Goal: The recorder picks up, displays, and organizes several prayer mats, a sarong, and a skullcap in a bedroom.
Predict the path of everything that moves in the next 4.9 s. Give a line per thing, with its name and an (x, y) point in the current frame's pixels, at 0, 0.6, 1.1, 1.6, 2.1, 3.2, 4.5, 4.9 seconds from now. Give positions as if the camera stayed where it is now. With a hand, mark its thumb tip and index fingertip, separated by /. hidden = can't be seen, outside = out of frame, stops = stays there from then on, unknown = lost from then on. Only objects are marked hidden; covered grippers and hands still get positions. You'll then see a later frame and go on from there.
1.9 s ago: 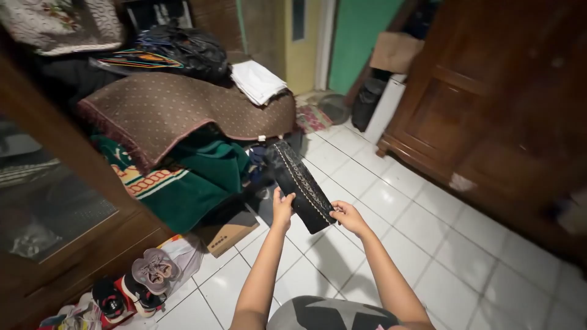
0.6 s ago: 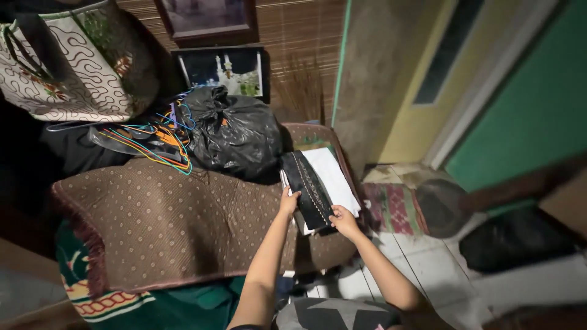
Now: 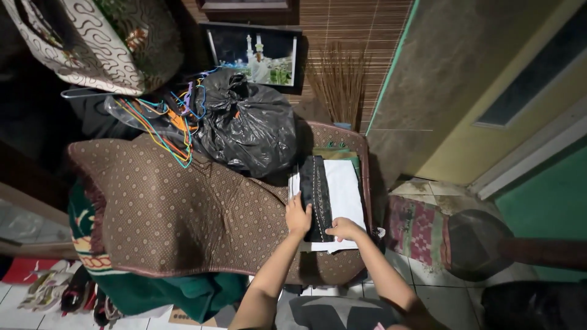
black embroidered skullcap: (316, 198) (329, 210) stops
left hand: (311, 204)/(298, 189) (288, 225)/(277, 211) outside outside outside unknown
right hand: (325, 232)/(332, 230) (295, 214)/(299, 213) (109, 327)/(89, 309) outside outside outside unknown

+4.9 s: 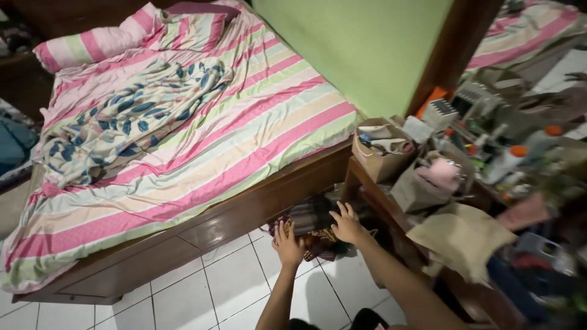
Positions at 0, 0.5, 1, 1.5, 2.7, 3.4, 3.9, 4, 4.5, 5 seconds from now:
brown plaid fringed cloth: (312, 213) (312, 213) (308, 203) (291, 200) (190, 298) outside hidden hidden hidden hidden
left hand: (302, 239)/(293, 220) (305, 247)/(298, 233) (300, 249)/(292, 236) (252, 231)/(267, 222) outside/(165, 305) outside unknown
right hand: (332, 226)/(329, 211) (319, 233)/(318, 228) (323, 201)/(321, 200) (309, 188)/(301, 190) (235, 243)/(205, 240) outside unknown

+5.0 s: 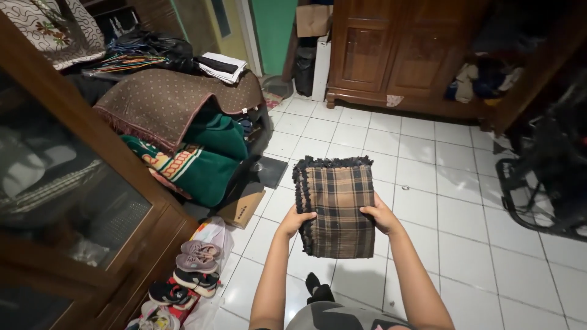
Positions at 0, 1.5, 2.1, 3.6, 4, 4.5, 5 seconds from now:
brown plaid fringed cloth: (336, 207) (281, 98) (245, 82) (197, 68) (197, 68) hidden hidden
left hand: (316, 214)/(315, 201) (272, 109)/(260, 100) (238, 91)/(224, 85) (191, 104)/(178, 102) (199, 138)/(201, 141) (246, 186)/(245, 191) (281, 233)/(296, 243)
right hand: (361, 208)/(360, 186) (292, 96)/(286, 82) (254, 80)/(247, 67) (182, 90)/(175, 87) (181, 126)/(179, 127) (208, 183)/(192, 182) (236, 238)/(218, 245)

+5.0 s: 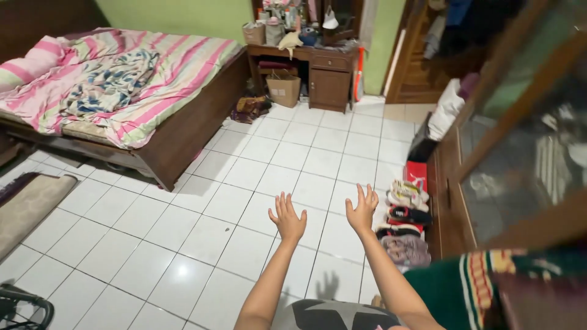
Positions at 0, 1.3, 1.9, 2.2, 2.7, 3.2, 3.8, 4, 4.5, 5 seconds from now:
maroon and gold prayer mat: (249, 107) (249, 107) (249, 107) (249, 107) (249, 107) (249, 107) (249, 107) (249, 107) (240, 107) (228, 70)
left hand: (305, 212)/(289, 195) (254, 122)/(237, 113) (247, 98)/(229, 90) (238, 94)/(221, 89) (226, 80)/(210, 73) (230, 92)/(214, 90) (247, 124)/(234, 123) (252, 131)/(238, 127) (255, 129)/(239, 126) (214, 103)/(213, 99)
right hand: (346, 199)/(357, 183) (286, 113)/(292, 98) (272, 82)/(272, 68) (266, 79)/(266, 66) (251, 66)/(253, 54) (249, 73)/(246, 62) (252, 122)/(252, 113) (253, 131)/(256, 129) (244, 117)/(244, 118) (234, 83)/(230, 81)

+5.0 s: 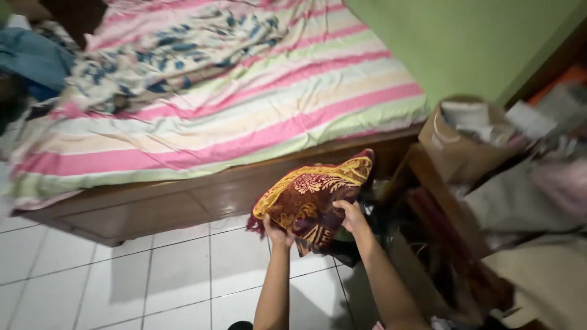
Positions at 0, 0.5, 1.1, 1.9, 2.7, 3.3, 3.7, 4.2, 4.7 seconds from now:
maroon and gold prayer mat: (312, 200) (252, 175) (177, 317) outside hidden hidden hidden hidden hidden
left hand: (264, 212)/(279, 197) (224, 198)/(230, 174) (83, 305)/(97, 283) outside unknown
right hand: (335, 201)/(334, 190) (367, 150)/(325, 143) (279, 207)/(260, 198) outside outside unknown

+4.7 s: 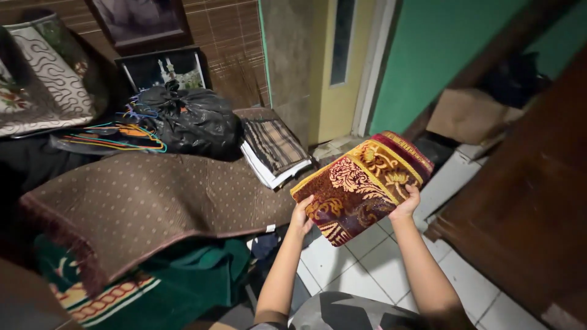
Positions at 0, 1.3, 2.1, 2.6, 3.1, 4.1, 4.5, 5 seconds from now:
maroon and gold prayer mat: (361, 188) (265, 135) (255, 144) (252, 140) hidden hidden hidden hidden
left hand: (313, 195)/(314, 188) (271, 149)/(247, 143) (255, 148)/(242, 141) (242, 198)/(221, 197) outside unknown
right hand: (408, 185)/(401, 170) (262, 125)/(263, 113) (247, 150)/(242, 133) (217, 192)/(209, 174) outside outside unknown

